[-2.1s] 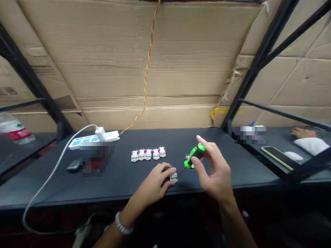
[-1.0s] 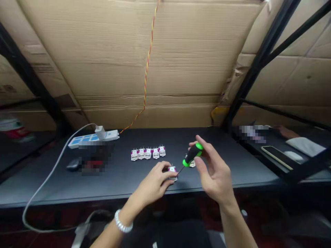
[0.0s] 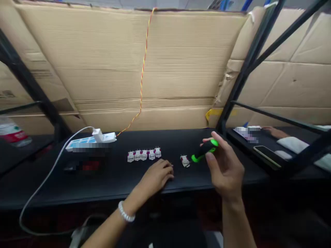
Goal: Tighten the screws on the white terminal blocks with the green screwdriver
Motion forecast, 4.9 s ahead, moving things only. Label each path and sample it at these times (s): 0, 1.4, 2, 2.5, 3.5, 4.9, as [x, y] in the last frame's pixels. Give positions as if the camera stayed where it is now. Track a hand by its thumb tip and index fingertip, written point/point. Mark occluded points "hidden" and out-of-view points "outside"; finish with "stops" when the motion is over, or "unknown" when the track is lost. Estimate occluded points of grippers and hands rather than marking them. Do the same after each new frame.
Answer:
green and black screwdriver: [202, 152] [217, 151] [185, 154] [180, 157] [180, 160] [180, 158]
white terminal block: hidden [170, 168] [170, 173] stops
left hand: [173, 174]/[172, 177] [170, 167]/[174, 164] [169, 178]/[173, 171] [169, 179]/[173, 172] stops
right hand: [206, 153]/[212, 134] [220, 152]/[228, 134] [188, 152]/[189, 137] [183, 155]/[184, 140] [181, 159]/[180, 147] [185, 158]/[182, 140]

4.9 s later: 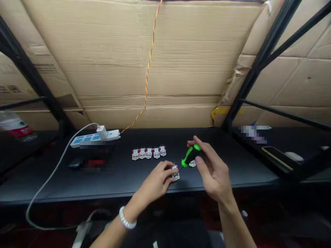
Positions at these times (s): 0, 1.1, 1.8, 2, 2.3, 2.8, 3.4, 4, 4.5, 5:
right hand: [194, 158]/[192, 138] [192, 159]/[192, 141] [194, 157]/[194, 140] [200, 155]/[195, 135] [202, 154]/[198, 134] [193, 157]/[194, 137] [196, 158]/[195, 135] [191, 158]/[194, 136] [196, 159]/[196, 135] [193, 157]/[198, 136]

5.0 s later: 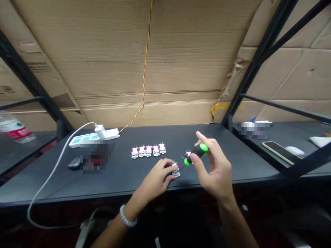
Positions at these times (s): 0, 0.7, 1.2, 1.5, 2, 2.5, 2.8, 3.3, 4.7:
green and black screwdriver: [194, 156] [203, 147] [212, 145] [221, 145] [228, 145] [227, 145] [226, 146] [193, 155] [184, 158]
white terminal block: [176, 171] [176, 172] [179, 168] [180, 163] [181, 157] stops
white terminal block: [162, 148] [162, 148] [162, 148] [162, 148] [162, 148] [162, 148] [162, 149] [170, 171] [169, 175]
left hand: [174, 175]/[180, 169] [173, 175]/[186, 169] [177, 171]/[185, 168] [180, 165]/[186, 164] [177, 161]/[185, 156] [181, 163]/[189, 151] [161, 154]/[167, 147] [167, 177]/[174, 168] [170, 180]/[176, 170]
right hand: [192, 154]/[196, 133] [199, 141]/[204, 132] [209, 138]/[215, 130] [219, 137]/[225, 130] [226, 136]/[233, 129] [225, 137]/[231, 130] [224, 138]/[231, 130] [190, 151]/[193, 134] [181, 157]/[187, 145]

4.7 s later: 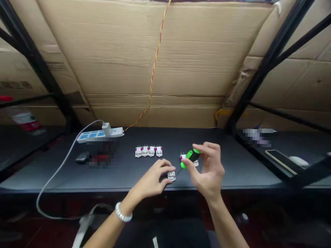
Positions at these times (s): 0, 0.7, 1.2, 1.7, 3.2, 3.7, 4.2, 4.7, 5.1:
right hand: [185, 158]/[191, 146] [188, 158]/[189, 145] [194, 156]/[193, 139] [192, 158]/[192, 142] [190, 157]/[194, 140] [194, 158]/[193, 137] [191, 158]/[194, 140] [193, 157]/[197, 136] [187, 159]/[193, 139]

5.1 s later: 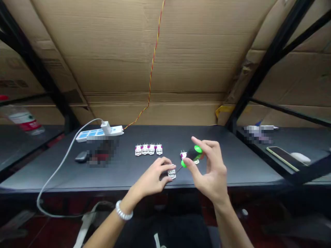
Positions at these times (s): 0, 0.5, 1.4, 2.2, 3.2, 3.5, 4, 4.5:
right hand: [188, 157]/[193, 137] [194, 156]/[195, 135] [191, 158]/[195, 136] [190, 158]/[196, 135] [190, 158]/[192, 138] [192, 160]/[192, 139] [195, 160]/[195, 137] [197, 157]/[198, 135]

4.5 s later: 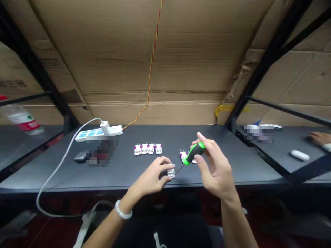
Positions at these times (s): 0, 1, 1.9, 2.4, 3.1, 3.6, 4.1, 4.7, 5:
green and black screwdriver: [192, 155] [196, 155] [215, 154] [222, 155] [223, 155] [218, 149] [196, 150] [189, 152] [183, 151]
white terminal block: [171, 172] [171, 172] [172, 168] [172, 168] [171, 168] [170, 165] [171, 165] stops
left hand: [172, 177]/[178, 168] [170, 177]/[176, 174] [171, 165]/[174, 168] [175, 161]/[176, 164] [180, 155]/[177, 157] [172, 172]/[175, 159] [172, 170]/[175, 160] [173, 171]/[175, 160] [172, 171]/[177, 162]
right hand: [196, 156]/[197, 134] [198, 157]/[202, 135] [216, 155]/[227, 132] [222, 155]/[234, 131] [223, 155]/[232, 132] [218, 151]/[225, 134] [194, 149]/[200, 136] [187, 152]/[191, 136] [185, 153]/[183, 134]

